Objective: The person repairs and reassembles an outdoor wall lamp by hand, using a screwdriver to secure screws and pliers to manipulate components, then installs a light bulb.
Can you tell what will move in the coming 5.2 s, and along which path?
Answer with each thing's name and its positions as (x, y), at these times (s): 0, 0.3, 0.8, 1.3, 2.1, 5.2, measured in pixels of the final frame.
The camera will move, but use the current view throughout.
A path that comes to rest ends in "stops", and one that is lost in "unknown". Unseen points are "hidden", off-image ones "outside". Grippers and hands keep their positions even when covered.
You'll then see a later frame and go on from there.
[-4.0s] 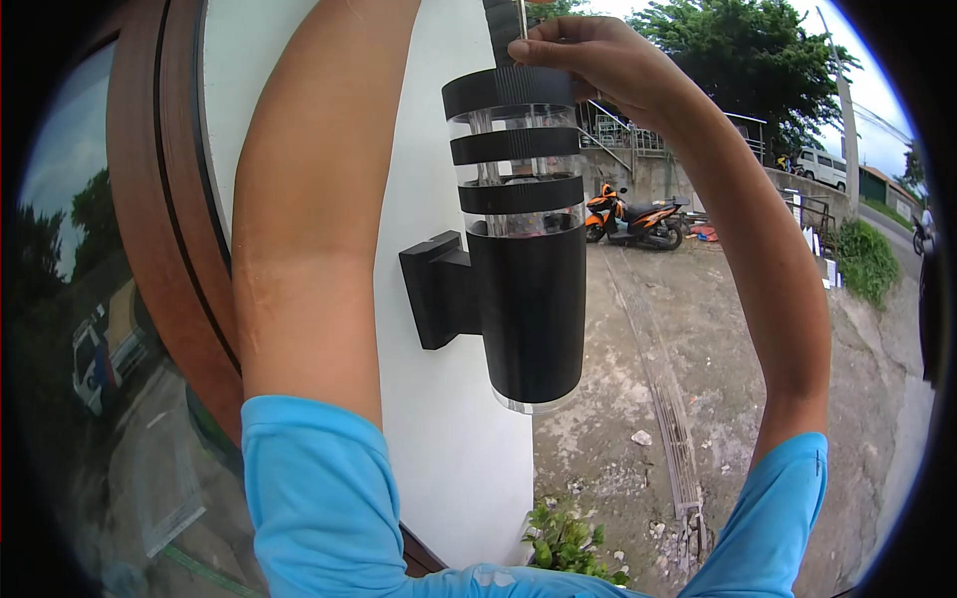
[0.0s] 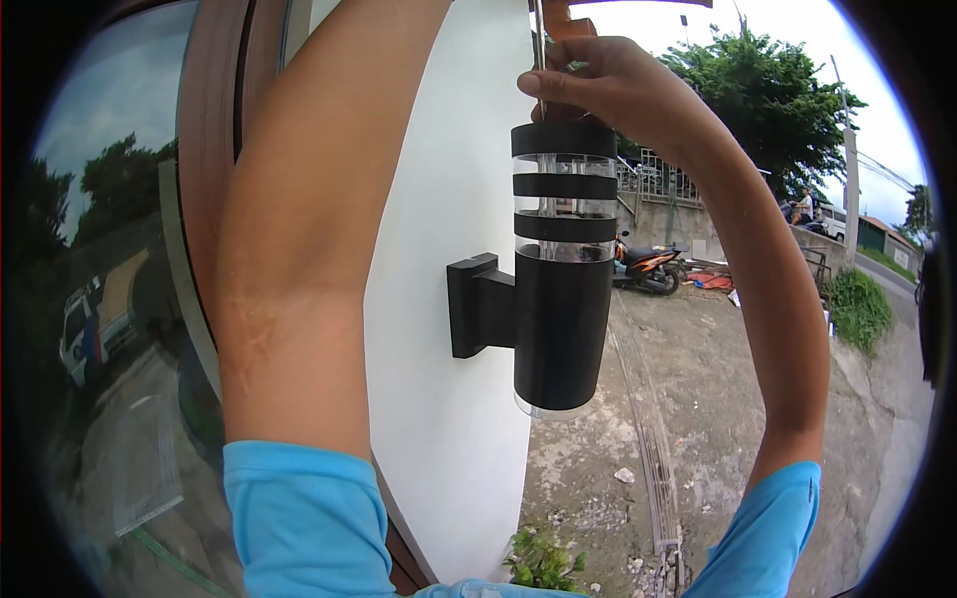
screwdriver with orange and black handle: hidden hidden hidden (544, 36) (569, 10) hidden

